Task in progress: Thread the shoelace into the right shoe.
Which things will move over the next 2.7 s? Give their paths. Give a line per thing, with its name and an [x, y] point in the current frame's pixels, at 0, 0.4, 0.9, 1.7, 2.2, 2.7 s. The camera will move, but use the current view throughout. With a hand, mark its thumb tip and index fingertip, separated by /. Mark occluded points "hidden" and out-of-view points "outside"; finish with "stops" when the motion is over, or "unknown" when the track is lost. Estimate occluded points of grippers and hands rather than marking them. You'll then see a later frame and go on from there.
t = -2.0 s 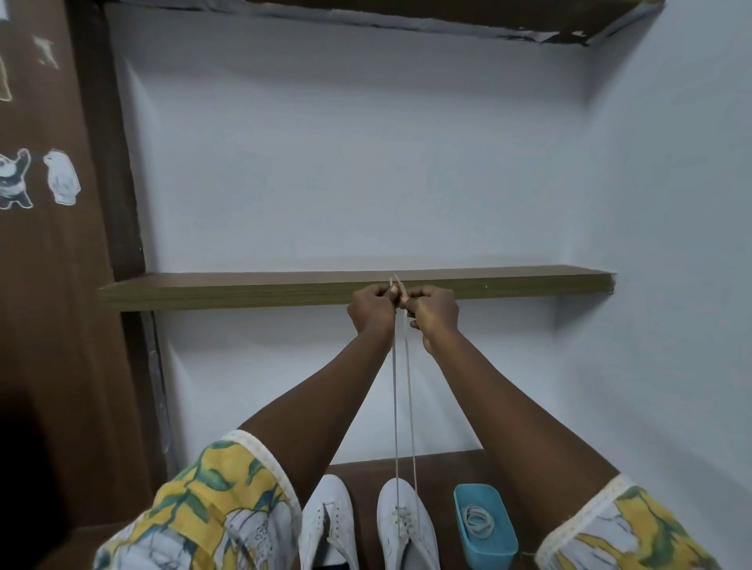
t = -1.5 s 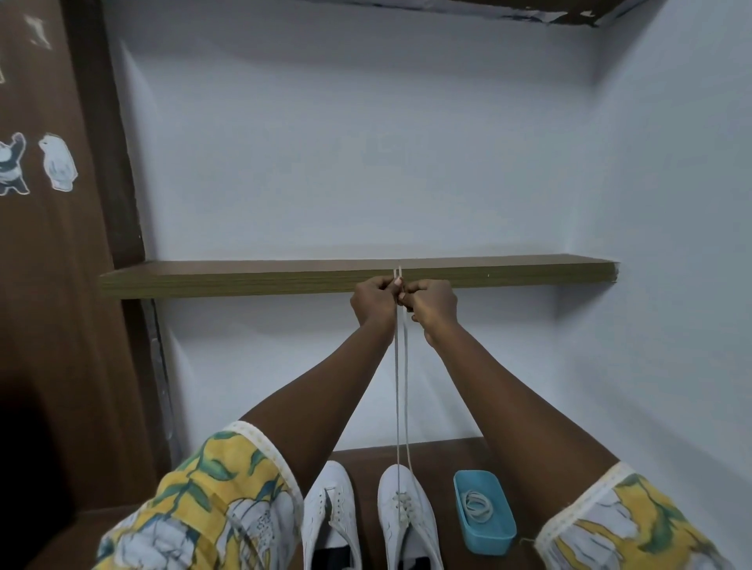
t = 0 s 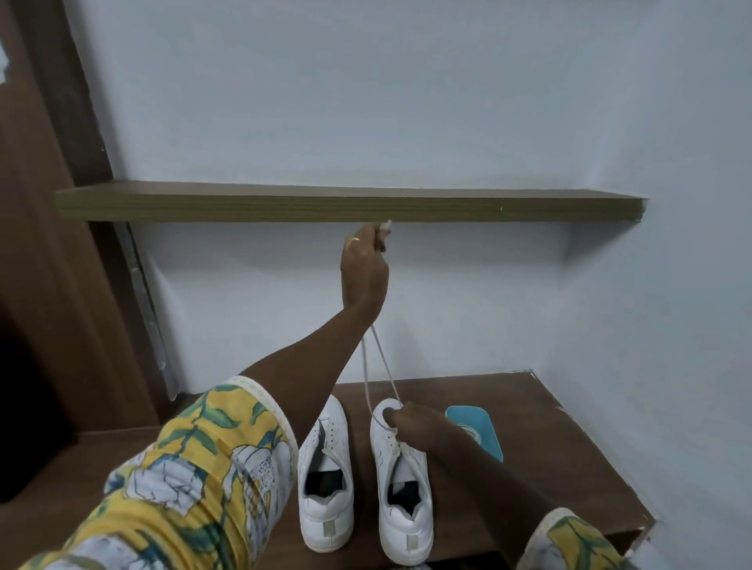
white shoelace: [377, 370] [362, 417] [381, 449] [382, 442] [380, 423] [377, 447]
left hand: [370, 238]/[383, 235] [381, 348]/[401, 347] [390, 439]/[391, 435] [393, 411]/[386, 426] [335, 348]/[330, 360] [397, 440]/[389, 417]
right hand: [404, 424]/[398, 422] [405, 428]/[400, 431] [414, 442]/[411, 444] [410, 442]/[408, 444] stops

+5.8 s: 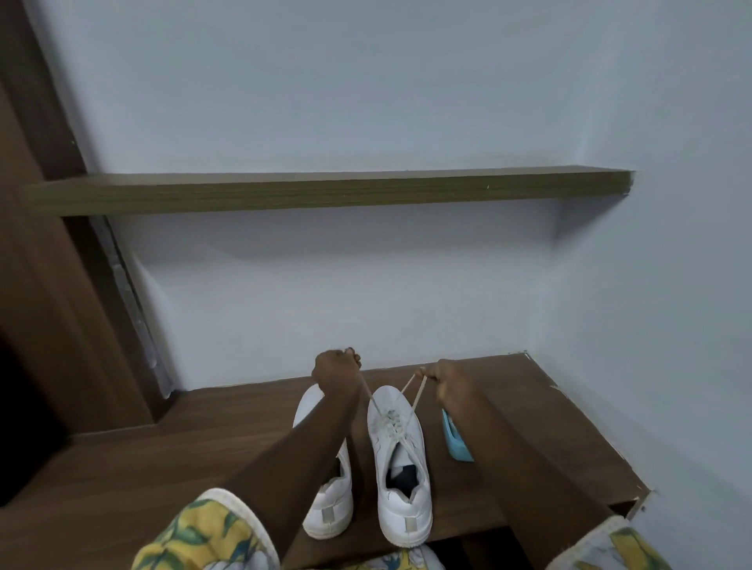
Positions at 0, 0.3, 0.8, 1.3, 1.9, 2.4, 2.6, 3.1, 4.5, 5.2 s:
white shoelace: [397, 411] [399, 366] [402, 314] [401, 307] [403, 308] [394, 317] [387, 333] [390, 418] [392, 434] [395, 426]
left hand: [344, 361]/[357, 358] [358, 293]/[378, 292] [388, 205]/[400, 202] [394, 185]/[403, 184] [399, 186]/[413, 189] [387, 193]/[401, 197] [383, 211]/[398, 213] [398, 335]/[407, 328] [361, 445]/[367, 453] [371, 397]/[385, 401]
right hand: [431, 377]/[424, 376] [419, 303]/[417, 300] [412, 209]/[410, 202] [406, 187]/[405, 182] [411, 181]/[407, 175] [406, 225]/[401, 228] [399, 348]/[390, 345] [407, 418]/[408, 424] [424, 449]/[421, 448] [434, 417]/[431, 416]

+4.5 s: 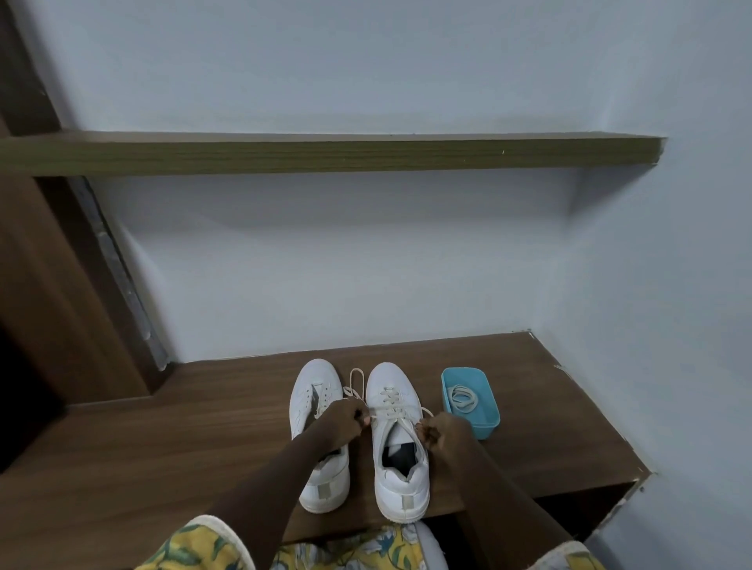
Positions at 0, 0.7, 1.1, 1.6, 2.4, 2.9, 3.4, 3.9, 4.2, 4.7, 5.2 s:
white shoelace: [390, 411] [394, 404] [400, 402] [400, 406] [398, 400] [395, 401] [392, 404] [402, 394] [400, 405] [401, 412] [399, 403]
left hand: [359, 422]/[364, 430] [370, 374]/[385, 379] [376, 385]/[390, 374] [382, 380]/[390, 383] [408, 388]/[402, 408] [393, 378]/[392, 398] [386, 377]/[387, 398] [386, 376]/[387, 397] [389, 375]/[391, 395] stops
right hand: [423, 426]/[420, 426] [434, 396]/[431, 394] [442, 387]/[446, 387] [444, 385]/[443, 392] [398, 377]/[401, 374] [408, 388]/[408, 386] [399, 417]/[392, 411] [424, 370]/[432, 376] [409, 377]/[411, 379] [409, 385]/[406, 382] [402, 387]/[399, 380]

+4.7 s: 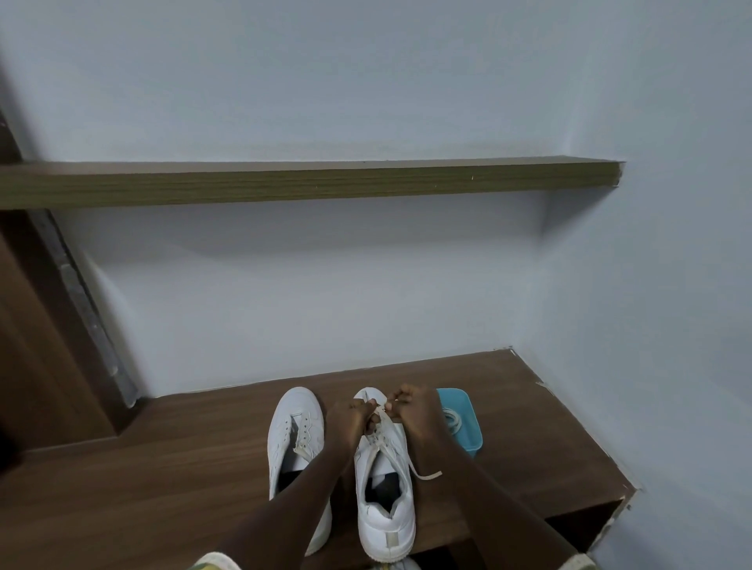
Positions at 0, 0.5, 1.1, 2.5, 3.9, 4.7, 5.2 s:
white shoelace: [383, 441] [381, 432] [380, 434] [381, 424] [379, 432] stops
white sneaker: [384, 477] [384, 477] [384, 477] [377, 465] stops
left hand: [372, 404]/[376, 423] [367, 404]/[375, 424] [373, 415]/[374, 426] [372, 410]/[379, 390] [328, 430]/[334, 425] [324, 414]/[331, 406] [361, 461]/[370, 446]
right hand: [390, 412]/[386, 409] [383, 415]/[380, 407] [386, 409]/[377, 411] [385, 414]/[380, 413] [421, 408]/[421, 405] [407, 407]/[412, 401] [396, 453]/[389, 435]

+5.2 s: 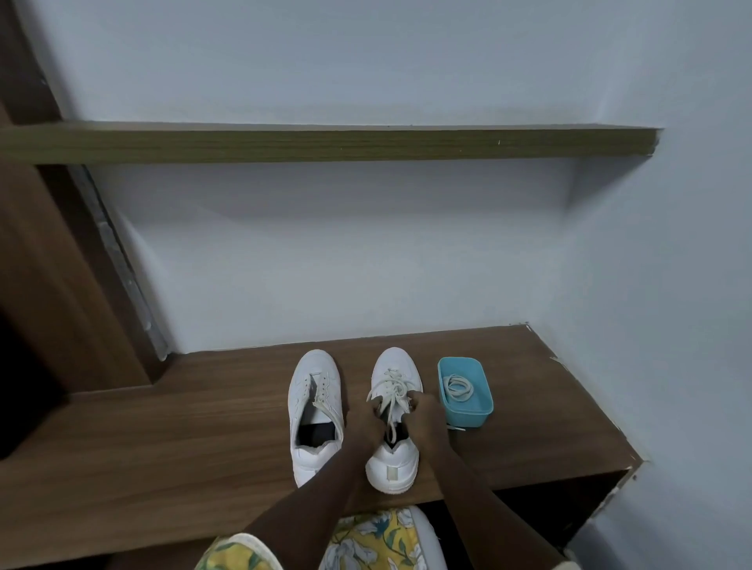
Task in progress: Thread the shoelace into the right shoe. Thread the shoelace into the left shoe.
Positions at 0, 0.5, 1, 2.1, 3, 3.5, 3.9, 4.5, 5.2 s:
white shoelace: [458, 388] [458, 388] [452, 371] [391, 370] [285, 392] [321, 389] [353, 367] [350, 394] [350, 366]
white sneaker: [316, 420] [316, 420] [316, 420] [316, 420] [316, 420] [316, 420] [316, 420] [318, 425] [316, 436]
left hand: [376, 417]/[385, 405] [393, 382]/[393, 375] [445, 371]/[447, 364] [384, 361]/[390, 368] [268, 390]/[272, 389] [288, 371]/[292, 366] [330, 365]/[332, 342] [307, 396]/[301, 392] [310, 395]/[314, 396]
right hand: [409, 413]/[403, 396] [419, 392]/[418, 380] [452, 384]/[457, 379] [393, 367]/[382, 365] [380, 371]/[379, 372] [425, 323]/[424, 325] [386, 323]/[382, 323] [344, 377]/[338, 378] [338, 389]/[328, 392]

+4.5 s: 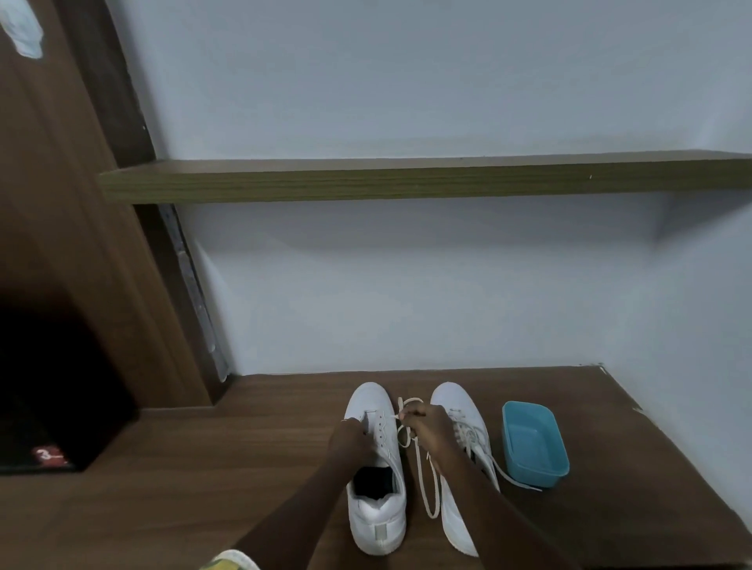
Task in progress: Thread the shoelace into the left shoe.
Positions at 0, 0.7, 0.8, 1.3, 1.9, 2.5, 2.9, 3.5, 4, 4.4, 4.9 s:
white shoelace: [412, 441] [410, 408] [410, 407] [410, 408] [412, 410] [402, 445] [407, 417] [384, 420] [394, 427] [407, 420] [406, 419]
white sneaker: [376, 469] [373, 480] [372, 480] [372, 484] stops
left hand: [364, 436]/[357, 429] [366, 433]/[368, 433] [366, 432]/[371, 431] [368, 429]/[375, 429] [356, 429]/[364, 425] [346, 429]/[350, 421] [347, 436]/[354, 447] [359, 428]/[358, 450] [355, 427]/[347, 444] [351, 431]/[358, 439] [344, 438]/[354, 431]
right hand: [404, 419]/[398, 419] [395, 429]/[385, 431] [396, 429]/[385, 431] [392, 418]/[386, 416] [398, 420]/[387, 416] [380, 404]/[367, 411] [368, 431]/[353, 433] [355, 335]/[346, 335] [371, 413]/[366, 422] [367, 420]/[362, 432] [372, 422]/[367, 425]

